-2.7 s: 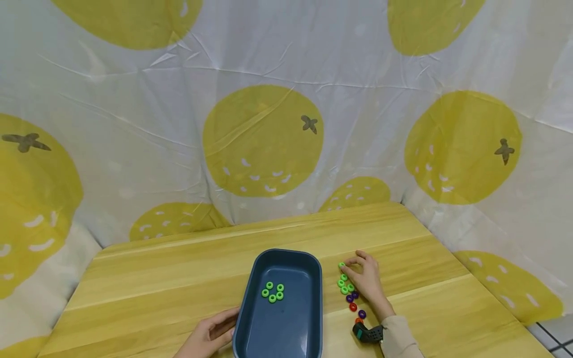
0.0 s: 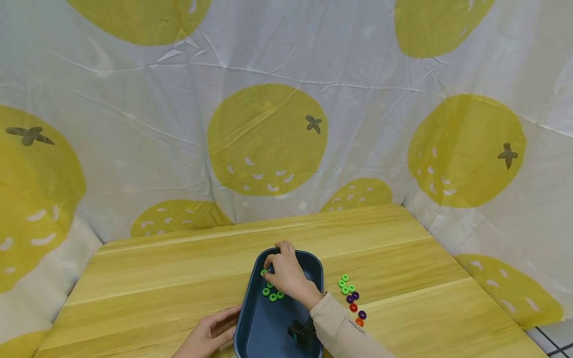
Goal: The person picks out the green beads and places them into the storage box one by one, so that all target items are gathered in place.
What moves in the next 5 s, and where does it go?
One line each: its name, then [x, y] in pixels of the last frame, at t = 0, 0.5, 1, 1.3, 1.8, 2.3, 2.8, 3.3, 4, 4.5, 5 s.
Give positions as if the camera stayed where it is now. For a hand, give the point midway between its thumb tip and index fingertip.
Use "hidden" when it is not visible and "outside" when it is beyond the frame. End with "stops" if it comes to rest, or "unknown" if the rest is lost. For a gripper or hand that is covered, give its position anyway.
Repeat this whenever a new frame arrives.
green ring bead: [345, 277] [345, 277] [345, 277] [345, 277] [345, 277] [345, 277] [345, 277] [345, 277] [344, 277] [344, 268] [321, 245]
right hand: [257, 274] [259, 280] [261, 281] [260, 278] [287, 240] [343, 261] [344, 276] [340, 277] [339, 278] [339, 270] [314, 248]

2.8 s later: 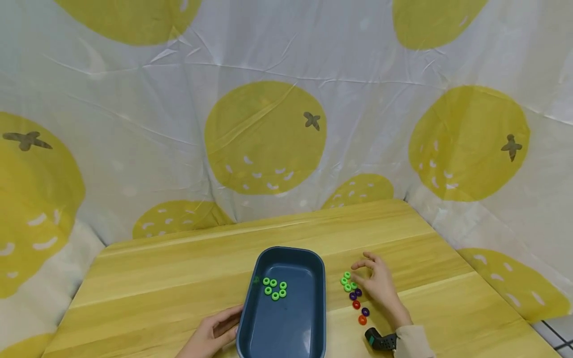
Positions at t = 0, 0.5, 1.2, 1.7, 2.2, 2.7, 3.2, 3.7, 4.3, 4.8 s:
green ring bead: [347, 274] [347, 274] [347, 274] [347, 266] [323, 243] [274, 259] [269, 274] [270, 277] stops
right hand: [346, 274] [342, 275] [342, 276] [341, 268] [315, 246] [267, 261] [261, 277] [262, 280] [264, 280] [261, 273]

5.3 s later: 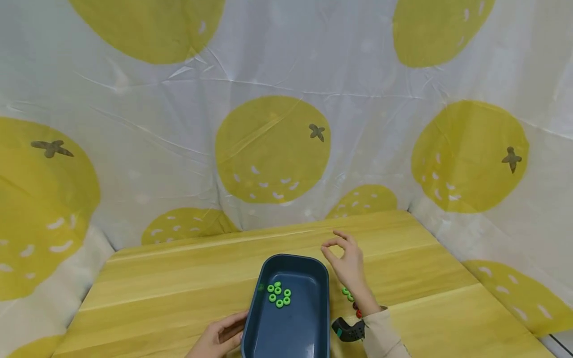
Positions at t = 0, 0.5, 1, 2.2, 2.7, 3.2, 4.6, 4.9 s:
green ring bead: [367, 294] [367, 294] hidden [367, 290] [367, 289] [368, 286] [269, 272] [269, 279]
right hand: [317, 249] [361, 274] [359, 286] [362, 292] [362, 292] [363, 288] [262, 275] [262, 283]

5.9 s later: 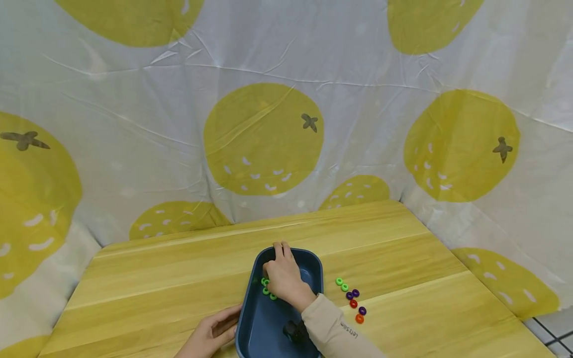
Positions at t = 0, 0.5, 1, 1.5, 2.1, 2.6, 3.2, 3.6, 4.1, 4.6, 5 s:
green ring bead: [339, 281] [339, 281] [339, 281] [339, 281] [339, 281] [339, 281] [339, 279] [341, 279] [341, 279] [342, 277] [344, 269]
right hand: [261, 284] [258, 281] [255, 270] [282, 241] [331, 262] [335, 273] [335, 279] [334, 282] [335, 282] [336, 280] [339, 273]

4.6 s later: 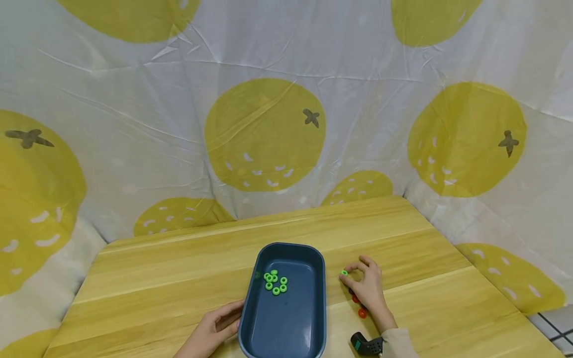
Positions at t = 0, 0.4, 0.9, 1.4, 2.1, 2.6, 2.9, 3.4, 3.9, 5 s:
green ring bead: [345, 272] [346, 265] [328, 243] [281, 249] [271, 270] [276, 274] [276, 274] [279, 272] stops
right hand: [338, 276] [342, 268] [320, 247] [274, 251] [264, 274] [268, 278] [267, 277] [264, 262] [312, 237] [343, 273]

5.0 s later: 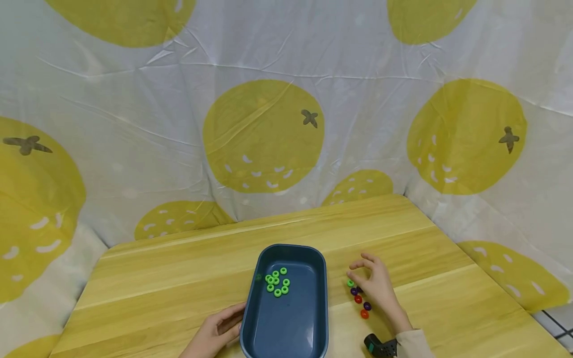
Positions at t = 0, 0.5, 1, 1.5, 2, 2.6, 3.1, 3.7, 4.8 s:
green ring bead: [350, 283] [350, 282] [351, 282] [350, 282] [350, 282] [350, 281] [350, 281] [350, 255] [275, 269]
right hand: [344, 274] [342, 283] [343, 283] [344, 285] [345, 285] [344, 285] [344, 285] [343, 259] [268, 275]

